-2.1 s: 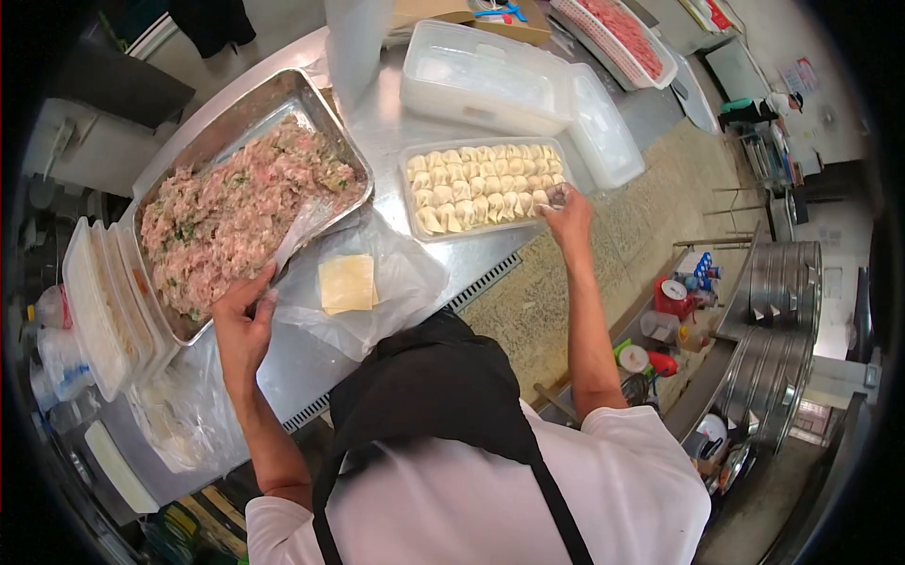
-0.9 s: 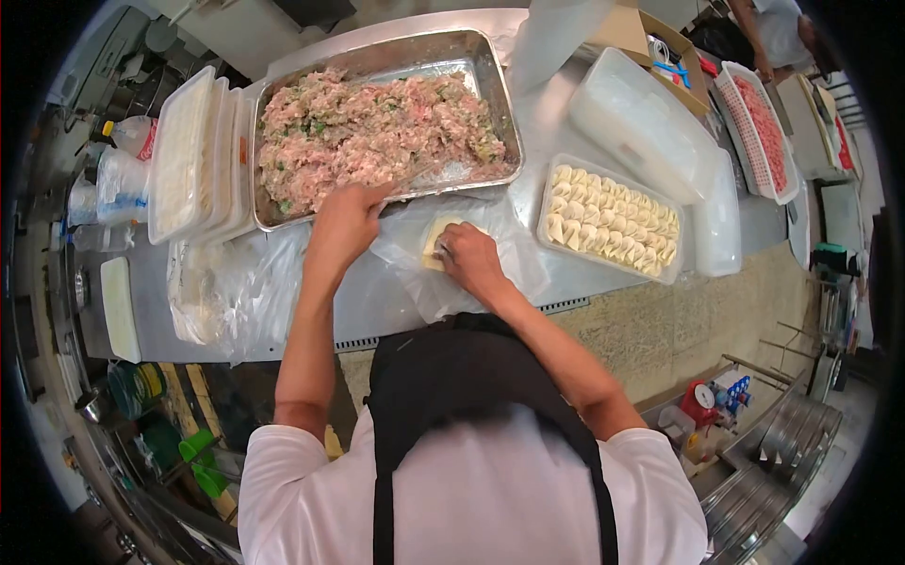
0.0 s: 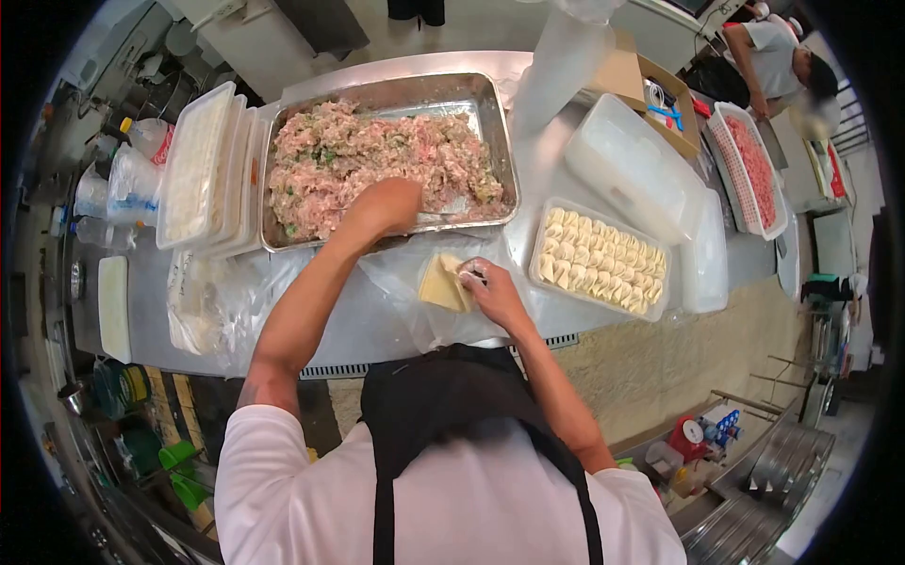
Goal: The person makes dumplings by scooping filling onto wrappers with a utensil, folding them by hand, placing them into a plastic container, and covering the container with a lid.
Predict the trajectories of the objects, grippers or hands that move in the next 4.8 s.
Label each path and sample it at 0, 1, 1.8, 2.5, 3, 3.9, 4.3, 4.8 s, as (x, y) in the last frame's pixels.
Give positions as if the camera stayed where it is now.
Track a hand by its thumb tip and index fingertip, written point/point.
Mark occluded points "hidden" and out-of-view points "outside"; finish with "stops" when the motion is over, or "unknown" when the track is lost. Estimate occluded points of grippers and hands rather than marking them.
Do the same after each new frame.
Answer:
metal filling spatula: (428, 216) (438, 212) (450, 215) (458, 235) (453, 247) (481, 260) (475, 278) (476, 257)
square dumpling wrapper: (451, 280) (490, 281) (502, 268) (476, 268) (504, 257) (509, 240) (497, 253) (525, 258)
left hand: (407, 208)/(407, 207) (412, 214)/(419, 212) (421, 215)/(439, 210) (470, 264)/(463, 257) (432, 274)/(444, 262) (445, 288)/(465, 268) (434, 301)/(455, 281) (475, 285)/(461, 287)
right hand: (463, 279)/(463, 275) (503, 269)/(495, 269) (517, 266)/(508, 264) (486, 263)/(483, 259) (546, 250)/(513, 231) (539, 230)/(517, 216) (495, 267)/(505, 231) (519, 247)/(511, 249)

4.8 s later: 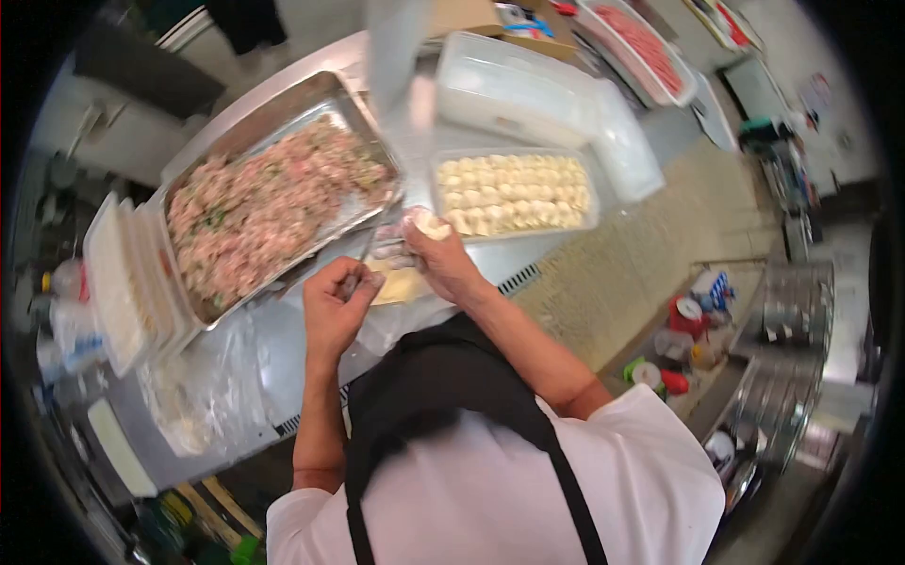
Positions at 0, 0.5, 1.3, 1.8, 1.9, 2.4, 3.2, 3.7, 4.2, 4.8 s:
metal filling spatula: (368, 250) (342, 250) (340, 252) (298, 271) (283, 272) (294, 251) (312, 219) (311, 218) (317, 220) (310, 240)
square dumpling wrapper: (430, 225) (596, 207) (580, 206) hidden hidden hidden hidden hidden hidden hidden
square dumpling wrapper: (399, 284) (399, 284) (399, 284) (399, 284) (372, 281) (375, 279) (378, 279) (398, 278) (429, 224) (404, 219)
left hand: (379, 277)/(367, 285) (348, 293)/(341, 297) (337, 293)/(331, 297) (301, 300)/(292, 291) (287, 300)/(278, 287) (315, 215)/(315, 216) (288, 233)/(291, 230) (290, 236)/(304, 210) (296, 239)/(314, 219) (289, 272)/(300, 248)
right hand: (406, 220)/(401, 225) (601, 184)/(598, 195) (576, 210)/(582, 195) (382, 283)/(382, 269) (384, 284)/(385, 272) (390, 282)/(391, 275) (395, 282)/(400, 275) (404, 273)/(408, 270) (455, 200)/(414, 191) (407, 204)/(386, 199)

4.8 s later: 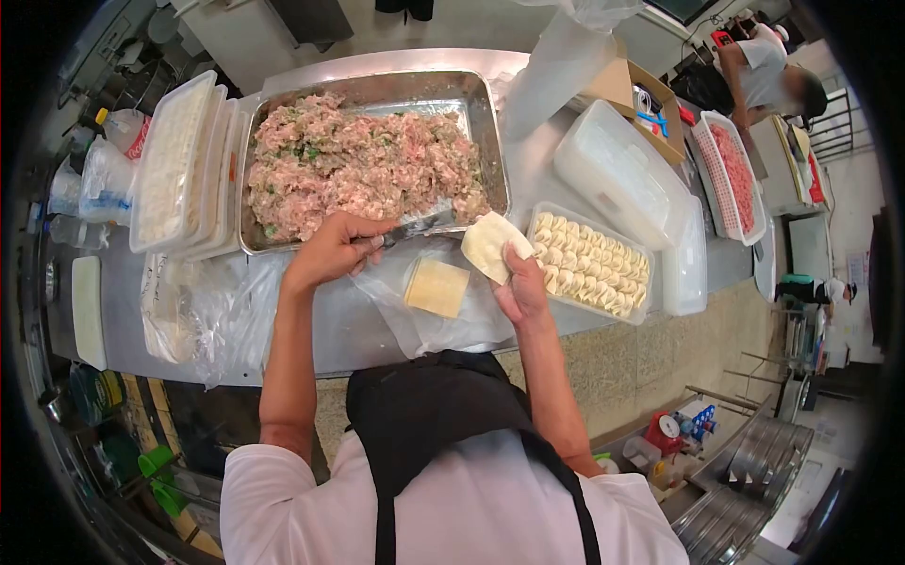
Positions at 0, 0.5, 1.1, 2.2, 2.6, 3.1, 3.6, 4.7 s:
metal filling spatula: (414, 227) (463, 251) (443, 216) (461, 210) (448, 219) (469, 249) (479, 262) (432, 246)
square dumpling wrapper: (495, 247) (494, 241) (528, 252) (534, 255) (527, 247) (523, 241) (514, 248) (639, 300)
left hand: (379, 247)/(401, 230) (428, 277)/(446, 259) (418, 212)/(428, 207) (438, 214)/(439, 216) (419, 220)/(426, 219) (437, 267)/(455, 254) (446, 279)/(466, 266) (401, 287)/(414, 263)
right hand: (513, 239)/(493, 224) (525, 231)/(500, 215) (553, 245)/(536, 228) (560, 248)/(544, 231) (555, 241)/(535, 225) (551, 236)/(530, 218) (504, 269)/(517, 234) (642, 306)/(654, 296)

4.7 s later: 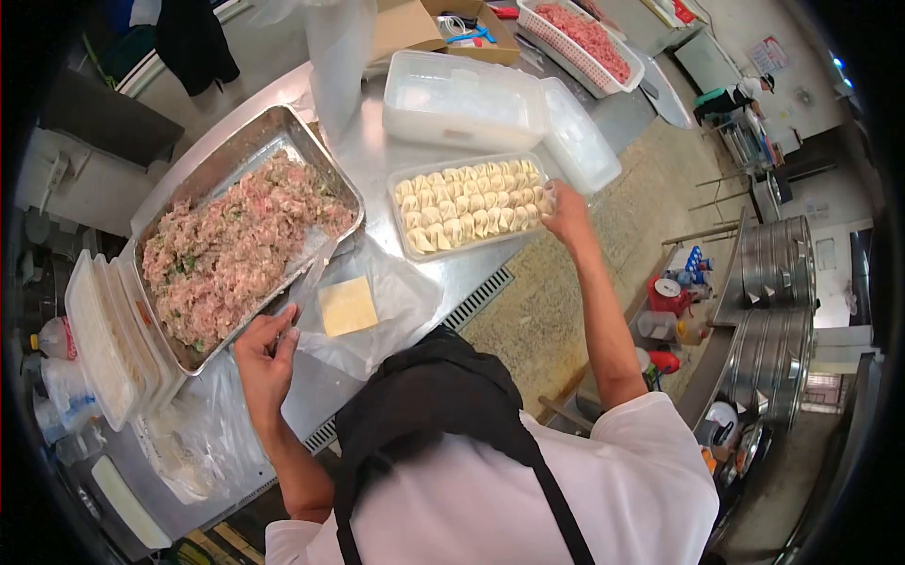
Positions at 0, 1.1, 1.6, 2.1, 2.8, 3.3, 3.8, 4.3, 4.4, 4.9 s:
metal filling spatula: (310, 280) (308, 294) (298, 302) (234, 351) (228, 341) (226, 354) stops
left hand: (295, 333)/(292, 308) (301, 335)/(293, 309) (299, 340)/(282, 315) (231, 386)/(225, 367) (205, 347)/(197, 331) (352, 353)/(354, 330) (423, 266)/(420, 230) (409, 238)/(397, 216) (410, 237)/(398, 218) (403, 224)/(388, 210)

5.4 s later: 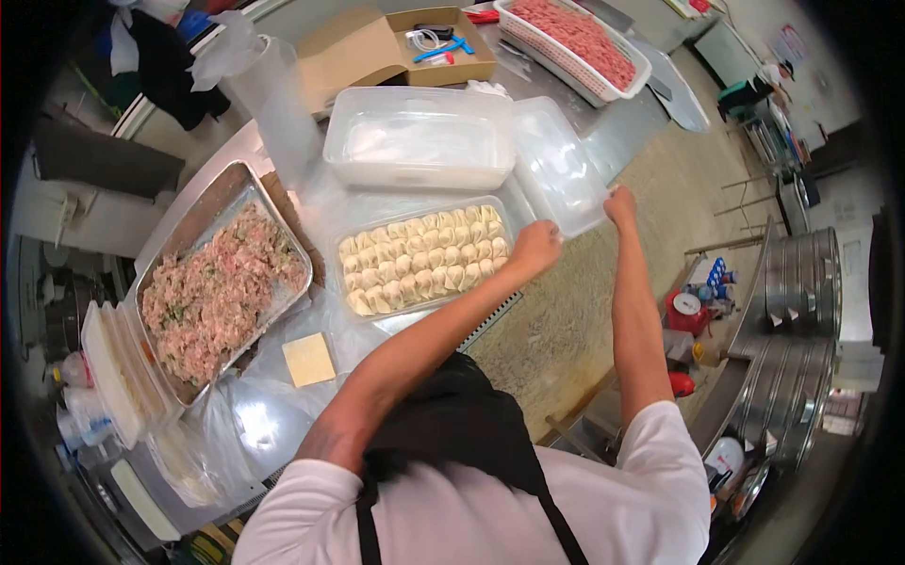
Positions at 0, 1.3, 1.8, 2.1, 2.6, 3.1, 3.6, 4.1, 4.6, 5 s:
clear plastic container of dumplings: (424, 258) (424, 258) (424, 258) (424, 258) (424, 258) (427, 257) (415, 281) (416, 274) stops
clear plastic lid: (557, 167) (582, 141) (398, 179) (274, 241) (212, 294) (242, 294) (410, 280) (419, 262) stops
left hand: (561, 239)/(553, 238) (563, 178)/(554, 168) (270, 164)/(278, 149) (158, 282)/(155, 265) (126, 362)/(124, 347) (149, 340)/(146, 325) (320, 237)/(326, 230) (338, 215)/(335, 208) (341, 213)/(340, 216) (339, 228)/(342, 220)
right hand: (608, 200)/(611, 195) (601, 192)/(599, 187) (550, 224)/(544, 218) (423, 266)/(438, 225) (368, 295)/(377, 252) (519, 271)/(519, 266) (552, 276)/(529, 270) (509, 264)/(521, 248) (509, 256)/(520, 235) (505, 258)/(516, 247)

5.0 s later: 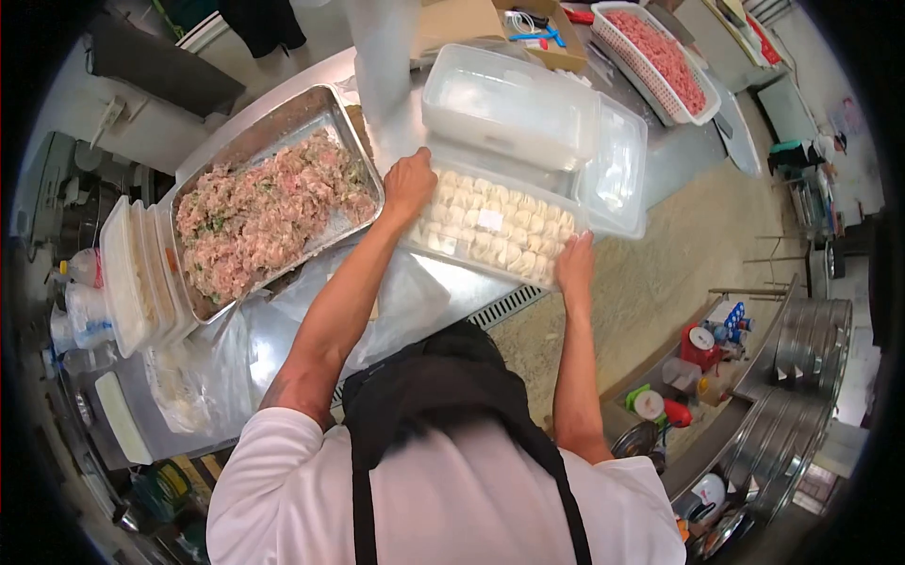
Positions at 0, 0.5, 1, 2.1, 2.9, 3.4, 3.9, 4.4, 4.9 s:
clear plastic container of dumplings: (493, 226) (488, 222) (491, 222) (496, 232) (489, 245) (482, 252) (489, 248) (498, 298) (248, 286)
clear plastic lid: (492, 222) (489, 220) (492, 220) (496, 231) (502, 240) (502, 244) (507, 240) (535, 281) (226, 303)
left hand: (422, 169)/(424, 163) (434, 155)/(430, 161) (439, 152)/(435, 159) (445, 154)/(435, 169) (484, 172)/(473, 180) (423, 209)/(419, 220) (428, 212)/(423, 214) (457, 266)/(453, 248) (200, 381)/(202, 354)
right hand: (574, 236)/(583, 230) (581, 220)/(572, 230) (585, 218)/(576, 236) (583, 232)/(578, 246) (581, 248)/(576, 250) (583, 262)/(581, 266) (579, 271)/(563, 271) (611, 293)/(602, 283) (376, 189)/(363, 154)

